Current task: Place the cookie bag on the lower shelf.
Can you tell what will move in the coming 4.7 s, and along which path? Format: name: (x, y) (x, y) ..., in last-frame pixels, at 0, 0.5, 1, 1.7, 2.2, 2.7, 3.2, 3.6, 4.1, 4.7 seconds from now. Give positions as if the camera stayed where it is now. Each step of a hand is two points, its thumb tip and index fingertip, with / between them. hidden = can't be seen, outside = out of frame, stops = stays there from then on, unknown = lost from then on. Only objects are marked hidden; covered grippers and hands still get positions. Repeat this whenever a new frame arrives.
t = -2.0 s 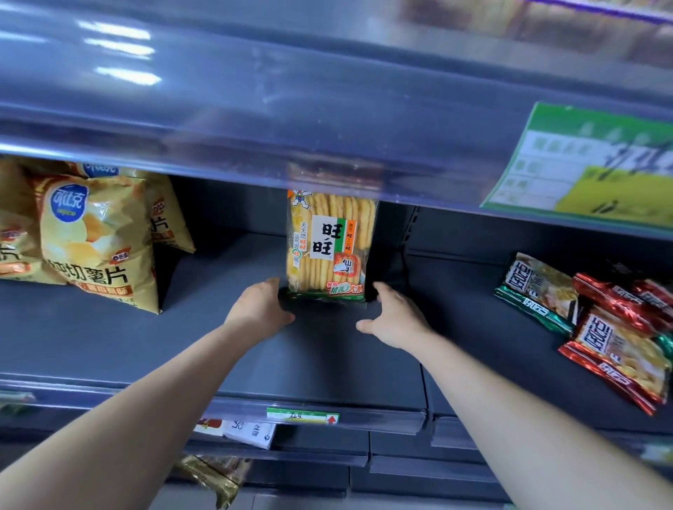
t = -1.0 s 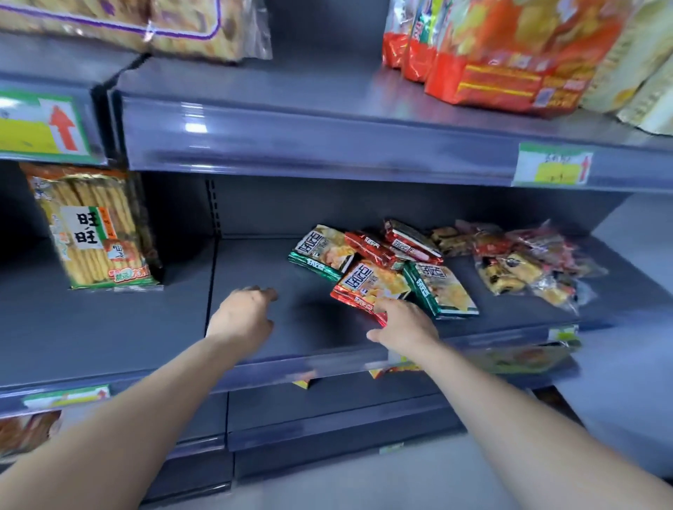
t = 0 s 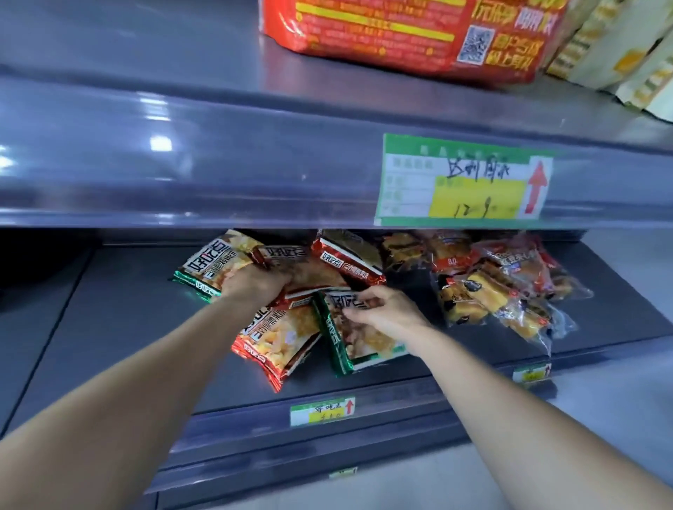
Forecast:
red cookie pack: (300, 271) (250, 284) (256, 272) (305, 257) (307, 248) (311, 230) stops
red cookie pack: (349, 256) (341, 266) (311, 239) (306, 213) (305, 207) stops
red cookie pack: (278, 339) (278, 339) (278, 339) (278, 339) (278, 339) (218, 355) (260, 311) (302, 249) (300, 239) (300, 239)
green cookie pack: (360, 331) (315, 356) (315, 356) (315, 356) (315, 356) (312, 340) (333, 319) (320, 292) (306, 283) (306, 285)
green cookie pack: (218, 263) (218, 263) (218, 263) (218, 263) (218, 263) (218, 263) (218, 263) (218, 263) (192, 265) (181, 246)
left hand: (297, 265)/(269, 286) (220, 284)/(217, 292) (224, 280)/(221, 276) (263, 255)/(257, 243) (258, 274)/(256, 251) (245, 326)/(203, 300) (271, 267)/(262, 262) (279, 241)/(248, 217) (179, 286)/(140, 285) (154, 279)/(145, 291)
right hand: (341, 309)/(354, 297) (359, 265)/(368, 280) (339, 257)/(339, 258) (344, 260)/(333, 251) (316, 261)/(334, 262) (320, 312)/(313, 293) (345, 290)/(346, 271) (334, 269)/(340, 254) (326, 260)/(332, 251) (330, 259)/(333, 248)

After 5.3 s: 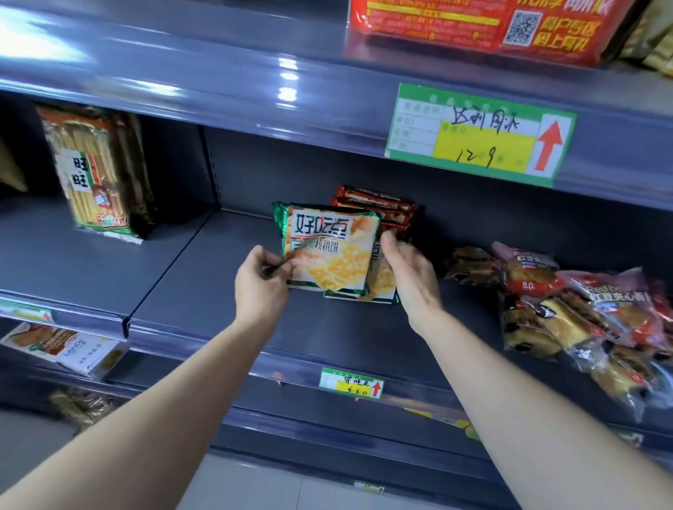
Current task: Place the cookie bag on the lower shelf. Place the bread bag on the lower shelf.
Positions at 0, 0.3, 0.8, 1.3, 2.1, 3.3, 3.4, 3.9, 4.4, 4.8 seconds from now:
green cookie pack: (381, 280) (368, 242) stops
green cookie pack: (330, 250) (353, 279) (361, 283) stops
clear toast bread bag: (528, 328) (528, 328) (528, 328) (528, 328) (528, 328) (528, 328) (528, 328) (509, 319) (489, 289) (495, 282)
clear toast bread bag: (566, 322) (566, 322) (566, 322) (566, 322) (566, 322) (566, 314) (569, 316) (543, 320) (521, 321) (497, 320)
left hand: (284, 265)/(280, 267) (305, 295)/(305, 287) (335, 300)/(323, 260) (361, 283)/(348, 232) (353, 276)/(352, 203) (505, 319)/(502, 276) (521, 322)/(510, 289) (505, 325)/(507, 330) (458, 290)/(463, 284) (447, 277)/(472, 275)
right hand: (382, 235)/(381, 253) (394, 282)/(392, 283) (381, 296)/(403, 267) (377, 278)/(418, 245) (373, 226)/(397, 205) (569, 298)/(573, 291) (587, 317)/(595, 307) (561, 345)/(584, 313) (557, 330)/(551, 301) (529, 325)/(535, 309)

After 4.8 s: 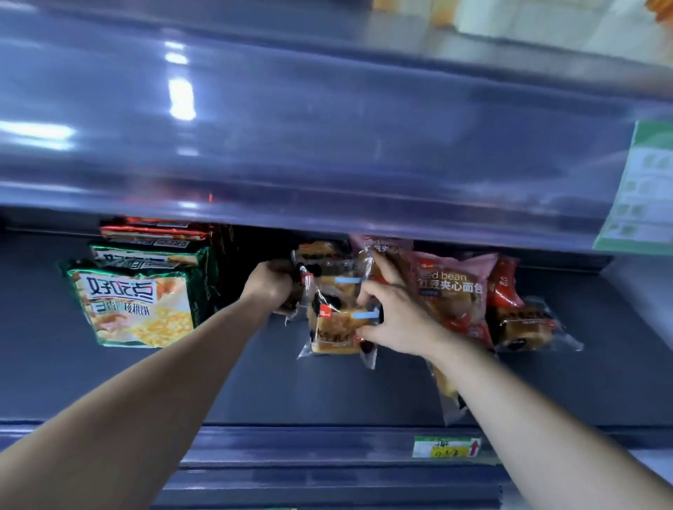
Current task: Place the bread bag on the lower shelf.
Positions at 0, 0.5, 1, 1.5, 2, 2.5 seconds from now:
clear toast bread bag: (318, 252) (323, 255) (332, 226) (336, 228) (340, 233) (340, 233)
clear toast bread bag: (333, 282) (324, 282) (327, 252) (331, 251) (331, 256) (336, 254)
clear toast bread bag: (340, 326) (336, 334) (338, 291) (339, 287) (340, 288) (353, 283)
pink red bean bread bag: (384, 252) (384, 252) (384, 252) (384, 252) (396, 264) (404, 238)
left hand: (278, 284)/(305, 278) (308, 264)/(304, 267) (307, 251)/(317, 247) (342, 304)/(289, 226) (330, 299)/(297, 230) (340, 297)/(288, 227)
right hand: (362, 330)/(364, 311) (354, 328)/(356, 310) (371, 299)/(365, 279) (356, 289)/(357, 254) (375, 264)/(398, 260) (418, 253)/(435, 235)

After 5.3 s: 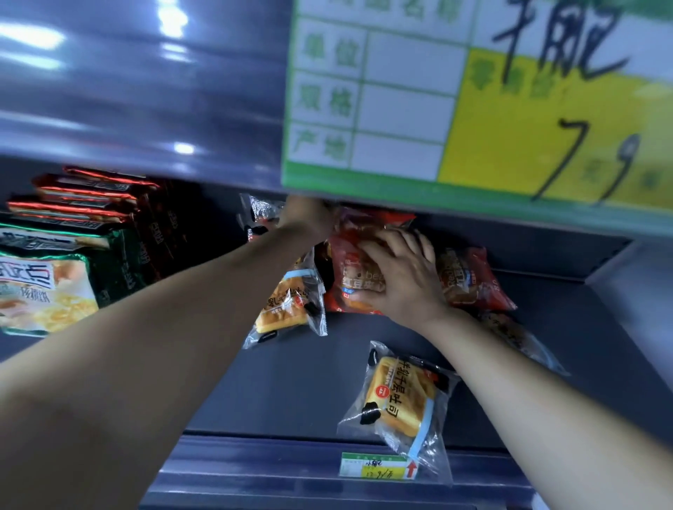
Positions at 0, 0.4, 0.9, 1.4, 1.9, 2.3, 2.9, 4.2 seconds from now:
clear toast bread bag: (400, 400) (400, 400) (364, 395) (290, 334) (276, 337) (265, 313) (269, 296) (256, 310)
pink red bean bread bag: (370, 219) (370, 234) stops
pink red bean bread bag: (363, 271) (386, 284) (372, 279) (372, 279) (372, 279) (372, 279) (372, 279) (380, 282)
pink red bean bread bag: (470, 278) (470, 278) (470, 278) (470, 278) (470, 278) (470, 278) (470, 278) (507, 251)
left hand: (330, 211)/(325, 209) (375, 250)/(370, 233) (377, 424)/(353, 335) (265, 319)/(240, 325) (267, 359)/(258, 311) (269, 334)/(251, 296) (277, 315)/(247, 261) (369, 307)/(366, 283)
right hand: (349, 300)/(357, 251) (400, 295)/(410, 258) (363, 343)/(370, 325) (298, 331)/(339, 285) (283, 341)/(307, 306) (270, 335)/(302, 275) (275, 321)/(296, 267) (520, 265)/(518, 264)

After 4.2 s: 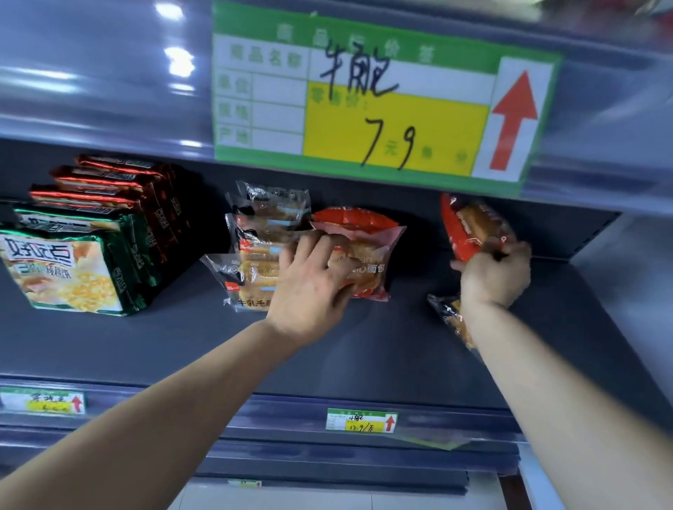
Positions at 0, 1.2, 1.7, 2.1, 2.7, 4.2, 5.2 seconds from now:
clear toast bread bag: (271, 204) (271, 204) (271, 204) (271, 204) (271, 204) (274, 206) (314, 210)
clear toast bread bag: (265, 240) (265, 240) (265, 240) (265, 240) (265, 240) (283, 237) (323, 237)
clear toast bread bag: (247, 281) (247, 281) (247, 281) (247, 281) (247, 281) (290, 265) (321, 266)
clear toast bread bag: (452, 319) (473, 319) (440, 376) (337, 386) (260, 316) (295, 313) (292, 315)
pink red bean bread bag: (363, 261) (357, 240) (357, 240) (357, 240) (357, 240) (373, 236) (404, 226)
pink red bean bread bag: (475, 229) (359, 296) (357, 303) (345, 304) (349, 297) (369, 290) (386, 293)
left hand: (351, 282)/(349, 261) (343, 311)/(317, 283) (348, 332)/(324, 330) (335, 367)/(323, 361) (260, 347)/(227, 273) (282, 302)/(241, 208) (303, 214)/(290, 192)
right hand: (489, 243)/(486, 241) (467, 320)/(522, 322) (445, 406)/(455, 376) (338, 432)/(344, 340) (339, 328)/(380, 275) (338, 300)/(406, 220) (367, 314)/(369, 202)

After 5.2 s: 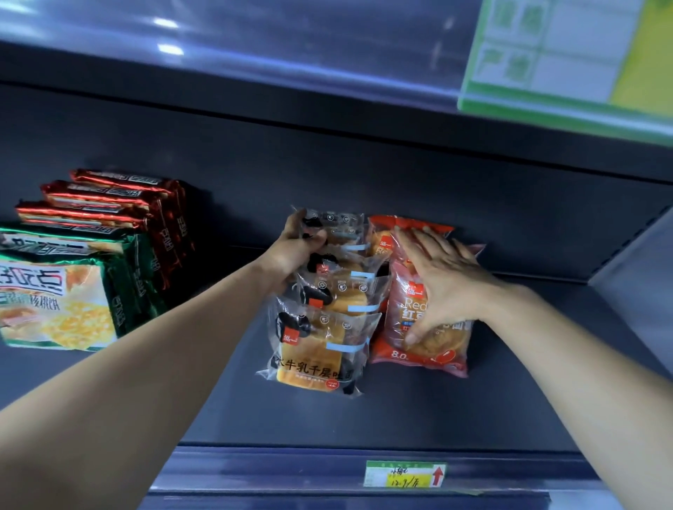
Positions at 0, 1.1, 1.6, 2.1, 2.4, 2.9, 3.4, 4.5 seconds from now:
clear toast bread bag: (318, 347) (319, 358) (344, 346) (352, 337) (343, 333) (337, 335) (338, 336) (334, 343)
pink red bean bread bag: (436, 247) (464, 264) stops
pink red bean bread bag: (426, 321) (438, 323) (440, 320) (441, 321) (438, 321) (438, 322) (444, 323) (432, 328)
left hand: (324, 234)/(308, 211) (313, 377)/(328, 319) (351, 351)/(336, 292) (352, 378)/(329, 315) (340, 369)/(321, 321) (331, 377)/(292, 309) (337, 372)/(283, 299) (339, 373)/(281, 278)
right hand: (403, 345)/(399, 222) (428, 355)/(432, 263) (433, 354)/(432, 265) (431, 350)/(430, 266) (424, 352)/(417, 273) (435, 347)/(428, 271) (429, 329)/(439, 262) (428, 284)/(426, 278)

